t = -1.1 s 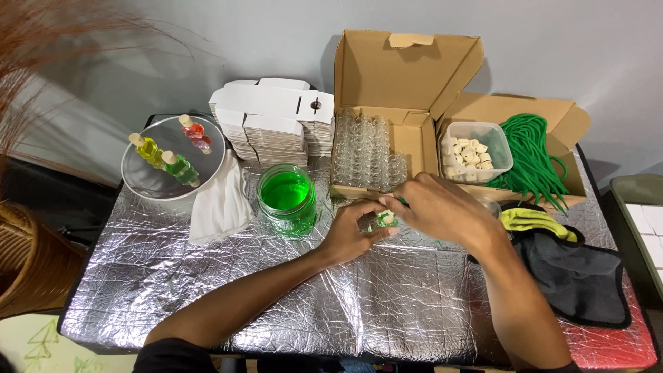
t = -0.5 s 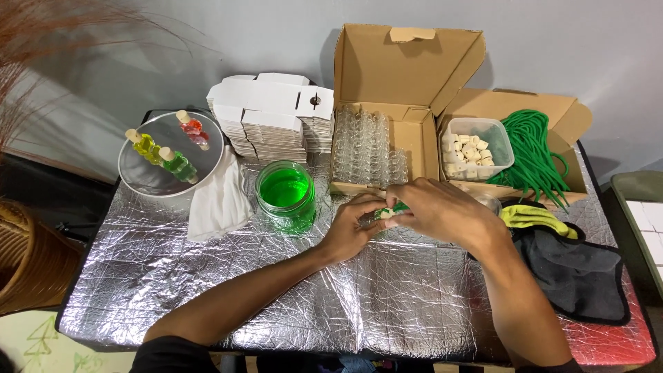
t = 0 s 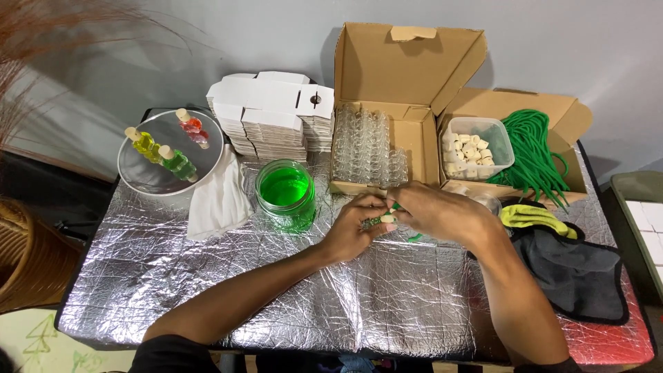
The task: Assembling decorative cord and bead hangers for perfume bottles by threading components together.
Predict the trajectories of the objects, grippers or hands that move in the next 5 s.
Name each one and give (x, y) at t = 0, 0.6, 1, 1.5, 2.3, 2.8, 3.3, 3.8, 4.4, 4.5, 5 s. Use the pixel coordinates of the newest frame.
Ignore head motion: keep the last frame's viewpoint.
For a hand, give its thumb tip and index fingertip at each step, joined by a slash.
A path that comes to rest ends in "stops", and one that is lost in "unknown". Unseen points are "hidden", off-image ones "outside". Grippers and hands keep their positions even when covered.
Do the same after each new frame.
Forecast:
small green perfume bottle with wooden cap: (385, 221) (383, 220) (379, 218) (377, 217) (382, 222) (383, 220) (383, 219) (390, 224) (405, 219) (409, 217) (417, 216)
green hanger cord: (396, 207) (395, 204) (401, 206) (401, 204) (391, 217) (410, 210) (430, 210) (422, 184) (433, 180) (440, 178) (450, 178)
left hand: (393, 228)/(395, 211) (393, 225)/(393, 211) (389, 218)/(391, 206) (387, 216)/(389, 206) (390, 225)/(393, 213) (393, 220)/(394, 209) (393, 220)/(394, 211) (396, 222)/(396, 211) stops
right hand: (405, 219)/(391, 216) (412, 205)/(392, 201) (401, 213)/(383, 201) (397, 213)/(387, 211) (417, 222)/(389, 218) (445, 216)/(429, 212) (482, 221)/(465, 205) (448, 165)/(447, 151) (467, 160)/(453, 151) (473, 158)/(459, 151) (487, 153)/(467, 149)

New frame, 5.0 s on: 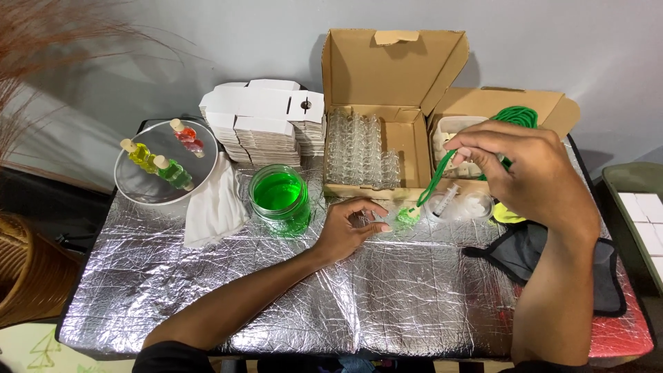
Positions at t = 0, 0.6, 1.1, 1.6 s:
green hanger cord: (437, 176) (410, 178) stops
left hand: (389, 227)/(386, 215) (387, 228)/(386, 221) (387, 228)/(387, 224) (360, 237)/(377, 241)
right hand: (470, 151)/(451, 148) (470, 153)/(440, 110) (450, 153)/(430, 130) (521, 225)/(502, 152)

